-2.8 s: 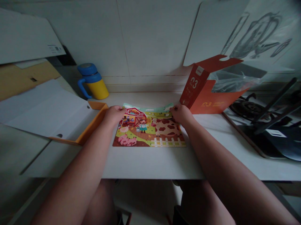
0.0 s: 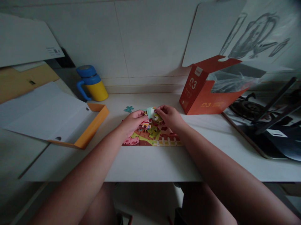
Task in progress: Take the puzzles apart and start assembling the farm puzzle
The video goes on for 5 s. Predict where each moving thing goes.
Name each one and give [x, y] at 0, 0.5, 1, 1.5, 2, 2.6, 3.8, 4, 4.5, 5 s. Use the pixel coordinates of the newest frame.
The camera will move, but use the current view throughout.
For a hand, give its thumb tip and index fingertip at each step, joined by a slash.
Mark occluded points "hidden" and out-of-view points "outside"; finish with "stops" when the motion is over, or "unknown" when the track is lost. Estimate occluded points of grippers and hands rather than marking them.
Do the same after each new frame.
bunch of colorful puzzle pieces: [153, 115] [154, 116] [155, 115] [154, 115] [158, 115] [158, 115] [163, 110] [161, 112] [156, 115] [160, 111]
left hand: [150, 117]/[149, 116] [151, 117]/[149, 118] [152, 120]/[154, 116] [149, 116]/[150, 108] [134, 111]/[134, 108] [127, 109]/[126, 107] [156, 136]/[153, 124] [156, 140]/[153, 129] [148, 121]/[147, 118] [141, 115]/[143, 112]
right hand: [155, 108]/[157, 112] [152, 110]/[157, 109] [152, 110]/[156, 116] [148, 114]/[154, 113] [152, 111]/[156, 115] [151, 112]/[156, 117] [158, 107]/[161, 111] [157, 108]/[160, 112] [152, 112]/[153, 115] [156, 107]/[159, 112]

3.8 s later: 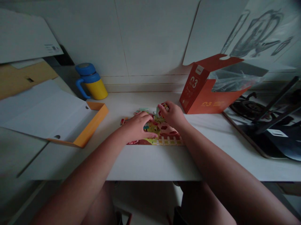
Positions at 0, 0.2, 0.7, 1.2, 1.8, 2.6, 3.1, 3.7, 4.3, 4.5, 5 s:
bunch of colorful puzzle pieces: [163, 109] [161, 111] [156, 114] [160, 110] [158, 113] [160, 111] [164, 109] [155, 113] [162, 109] [160, 110] [154, 114]
left hand: [156, 135]/[152, 124] [156, 139]/[152, 128] [148, 120]/[147, 117] [141, 114]/[142, 110] [139, 115]/[136, 112] [149, 116]/[150, 112] [150, 120]/[148, 115] [151, 115]/[148, 112] [146, 126]/[143, 121] [147, 126]/[143, 121] [150, 120]/[146, 117]
right hand: [158, 106]/[161, 110] [157, 107]/[160, 111] [151, 111]/[153, 114] [156, 105]/[158, 111] [153, 109]/[156, 113] [154, 108]/[158, 111] [159, 104]/[163, 109] [149, 114]/[152, 112] [156, 106]/[159, 109] [155, 108]/[158, 110] [148, 117]/[151, 115]

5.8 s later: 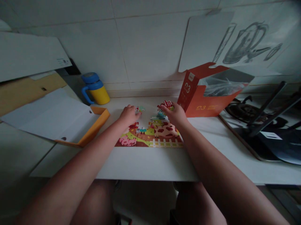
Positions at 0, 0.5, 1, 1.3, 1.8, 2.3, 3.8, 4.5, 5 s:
bunch of colorful puzzle pieces: [166, 107] [163, 108] [161, 108] [158, 111] [155, 112] [158, 111] [156, 117] [152, 115] [154, 112]
pale green and red puzzle piece: [139, 110] [141, 107] [154, 109] hidden hidden hidden hidden hidden hidden
left hand: [140, 113]/[137, 111] [145, 111]/[141, 110] [158, 113]/[158, 111] [152, 115]/[153, 110] [154, 116]/[150, 116] [146, 110]/[146, 111] [155, 125]/[151, 116] [148, 111]/[148, 111] [149, 112]/[147, 111]
right hand: [160, 106]/[164, 109] [156, 109]/[160, 109] [157, 109]/[159, 109] [154, 109]/[159, 113] [158, 105]/[158, 114] unknown

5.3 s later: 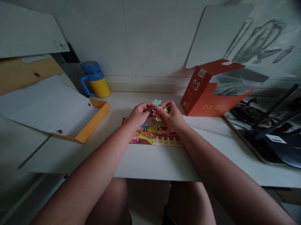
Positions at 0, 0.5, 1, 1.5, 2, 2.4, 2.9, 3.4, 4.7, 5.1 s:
bunch of colorful puzzle pieces: [159, 108] [164, 107] [160, 112] [166, 109] [163, 111] [167, 109] [167, 110] [164, 112] [84, 115] [81, 119]
left hand: [155, 108]/[154, 106] [154, 106]/[150, 101] [159, 115]/[159, 109] [161, 129]/[159, 121] [156, 115]/[155, 112] [154, 113]/[154, 109] unknown
right hand: [157, 108]/[162, 107] [166, 100]/[167, 106] [159, 106]/[159, 110] [165, 101]/[166, 109] [159, 106]/[161, 109] [163, 104]/[164, 109] [164, 102]/[164, 109] [159, 106]/[160, 111] [166, 112]/[171, 113] [170, 142]/[170, 120]

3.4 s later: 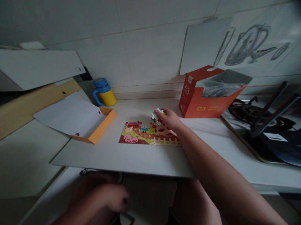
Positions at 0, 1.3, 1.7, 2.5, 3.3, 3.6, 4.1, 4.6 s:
farm jigsaw puzzle: [150, 134] [150, 134] [150, 134] [150, 132] [153, 131] [157, 130] [160, 131] [157, 127]
bunch of colorful puzzle pieces: [158, 116] [96, 121] [93, 124] stops
right hand: [154, 110]/[157, 115] [162, 115]/[169, 116] [167, 142]/[168, 123] [162, 128]/[164, 116] [161, 124]/[165, 116] [162, 122]/[169, 117] [164, 119]/[169, 116] [165, 115]/[170, 113]

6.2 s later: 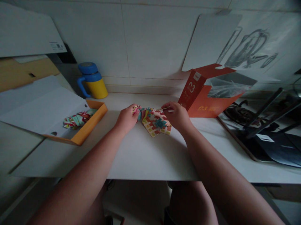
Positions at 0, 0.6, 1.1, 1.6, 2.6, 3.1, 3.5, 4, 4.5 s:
left hand: [138, 111]/[140, 108] [136, 105]/[135, 102] [148, 109]/[146, 106] [144, 110]/[143, 109] [147, 114]/[146, 114] [145, 109]/[146, 112] [148, 111]/[148, 109] [142, 103]/[145, 108] [151, 122]/[145, 114]
right hand: [166, 110]/[163, 109] [155, 116]/[156, 114] [151, 114]/[155, 114] [154, 113]/[157, 112] [155, 113]/[157, 112] [152, 122]/[148, 120] [149, 116]/[154, 114] [154, 112]/[157, 115] [152, 113]/[152, 118]

